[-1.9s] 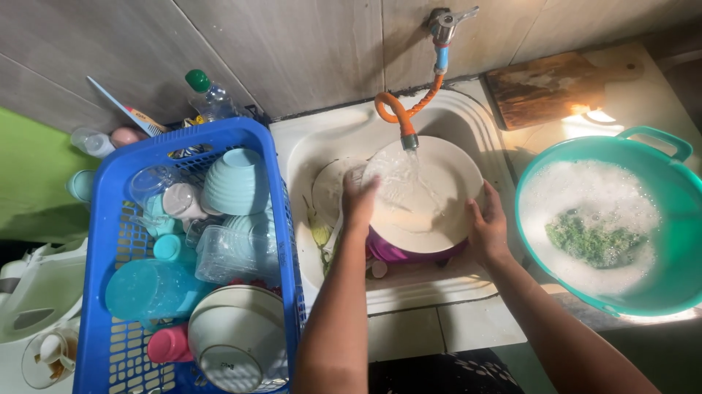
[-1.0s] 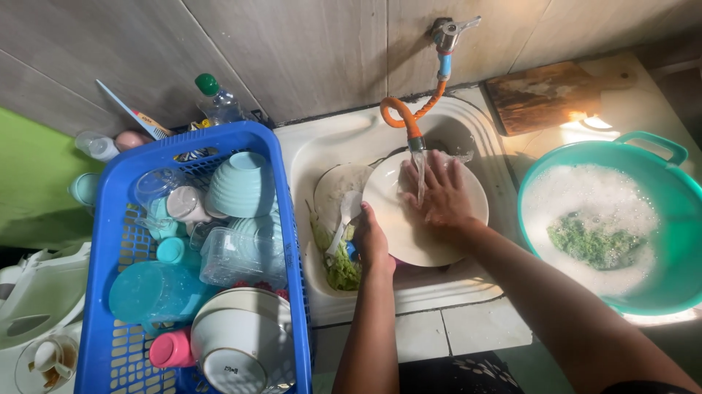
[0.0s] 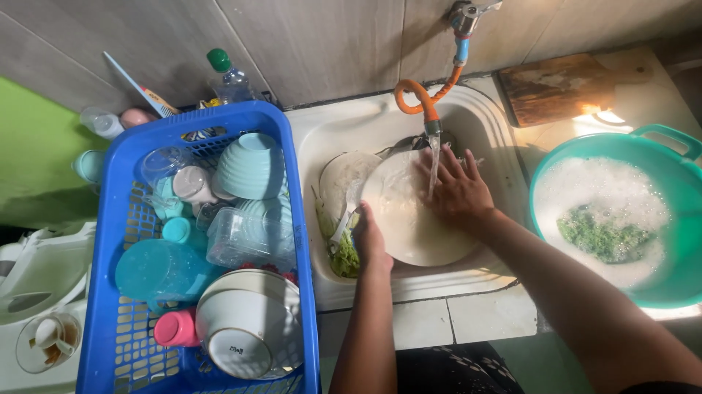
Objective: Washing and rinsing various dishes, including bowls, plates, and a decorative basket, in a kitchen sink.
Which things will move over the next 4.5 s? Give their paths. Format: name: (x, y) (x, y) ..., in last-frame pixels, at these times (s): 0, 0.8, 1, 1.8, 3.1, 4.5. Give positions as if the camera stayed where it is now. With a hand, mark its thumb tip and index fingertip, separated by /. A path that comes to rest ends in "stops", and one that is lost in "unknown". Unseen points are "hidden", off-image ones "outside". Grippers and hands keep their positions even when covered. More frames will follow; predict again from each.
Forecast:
white shallow ceramic bowl: (422, 208) (440, 204) (437, 204) (432, 187) (432, 196) (454, 183)
left hand: (361, 202)/(371, 206) (372, 193)/(375, 195) (367, 193)/(374, 196) (393, 194)/(399, 197) (382, 178)/(383, 178) (453, 128)/(456, 144)
right hand: (421, 198)/(415, 165) (402, 158)/(396, 144) (390, 165)/(386, 145) (474, 155)/(481, 137) (452, 164)/(445, 175) (482, 152)/(478, 137)

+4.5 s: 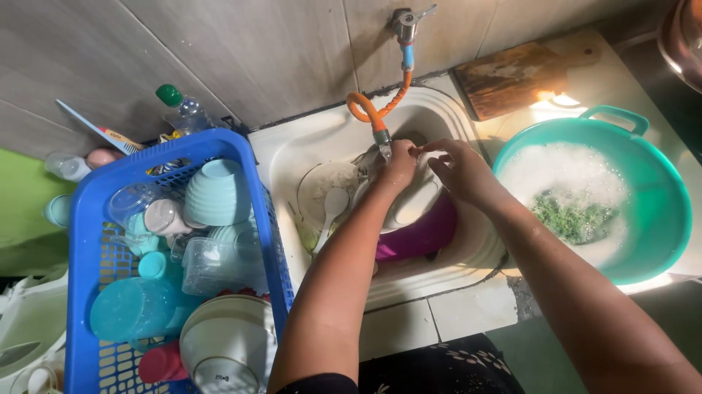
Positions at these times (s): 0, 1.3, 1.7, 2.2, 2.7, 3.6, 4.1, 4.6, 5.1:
white shallow ceramic bowl: (415, 193) (374, 195) (375, 199) (378, 198) (381, 196) (418, 187) (429, 161) (387, 197) (338, 198)
metal tap lever handle: (417, 15) (417, 15) (417, 15) (417, 15) (417, 15) (417, 15) (419, 15) (412, 24) (405, 28)
left hand: (411, 139)/(417, 154) (341, 199)/(350, 203) (332, 215)/(343, 213) (410, 195)/(397, 168) (339, 196)/(339, 197) (404, 157)/(395, 169) (421, 141)/(416, 142) (381, 165)/(379, 171) (316, 156)/(307, 174)
right hand: (431, 162)/(427, 149) (373, 238)/(363, 223) (412, 187)/(417, 165) (420, 190)/(424, 175) (421, 183)/(426, 171) (413, 160)/(407, 157) (421, 66)/(417, 14) (413, 75)/(423, 16) (390, 95)/(383, 61)

